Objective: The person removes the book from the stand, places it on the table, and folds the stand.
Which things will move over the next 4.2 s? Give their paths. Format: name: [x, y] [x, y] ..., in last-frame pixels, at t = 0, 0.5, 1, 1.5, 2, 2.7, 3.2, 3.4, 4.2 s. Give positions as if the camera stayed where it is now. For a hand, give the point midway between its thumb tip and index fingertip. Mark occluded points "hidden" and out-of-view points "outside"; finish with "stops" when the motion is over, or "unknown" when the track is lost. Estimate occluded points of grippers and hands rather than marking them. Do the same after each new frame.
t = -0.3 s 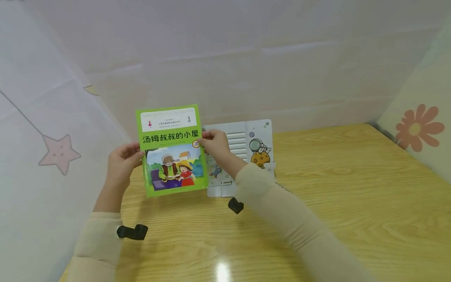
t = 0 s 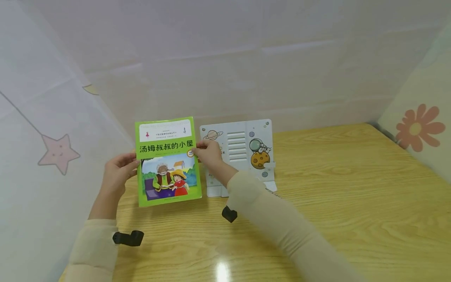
green illustrated book: [168, 160] [161, 176] [161, 187] [161, 191] stops
left hand: [144, 159] [138, 175] [140, 185] [142, 188] [141, 189] [139, 190] [138, 176] [141, 167] [161, 149]
right hand: [196, 147] [189, 163] [188, 177] [191, 182] [189, 184] [190, 185] [184, 186] [182, 185] [204, 167]

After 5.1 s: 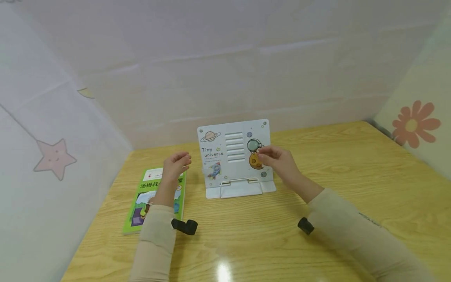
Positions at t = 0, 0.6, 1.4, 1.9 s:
left hand: [193, 155] [203, 157] [207, 160] [208, 162]
right hand: [264, 154] [278, 146] [275, 149] [275, 150]

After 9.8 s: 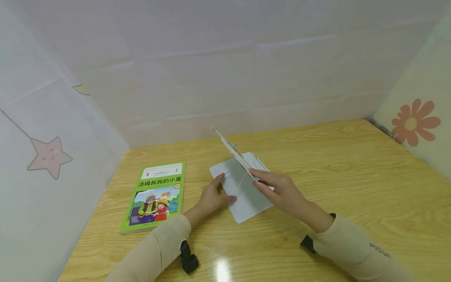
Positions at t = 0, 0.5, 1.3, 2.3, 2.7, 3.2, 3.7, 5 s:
white space-themed folding book stand: [243, 174] [247, 172] [252, 168] [254, 168] [254, 168] [252, 170] [247, 172] [240, 179]
right hand: [257, 179] [266, 174] [279, 167] [282, 164] [282, 165] [277, 166] [268, 172] [234, 204]

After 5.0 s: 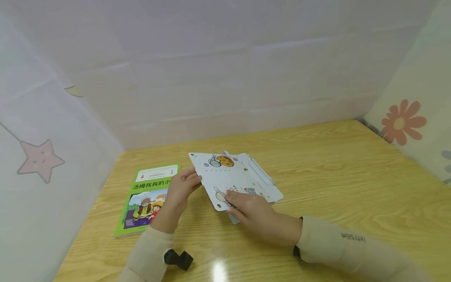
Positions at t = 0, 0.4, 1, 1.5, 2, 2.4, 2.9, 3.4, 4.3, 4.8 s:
white space-themed folding book stand: [235, 180] [232, 184] [232, 188] [232, 190] [233, 190] [232, 191] [233, 191] [233, 189] [235, 184] [237, 182]
left hand: [204, 174] [201, 184] [201, 193] [201, 195] [201, 196] [201, 195] [201, 194] [200, 193] [202, 183] [204, 178]
right hand: [230, 205] [225, 214] [224, 222] [226, 222] [226, 226] [230, 197] [270, 174] [273, 181] [278, 184] [279, 185]

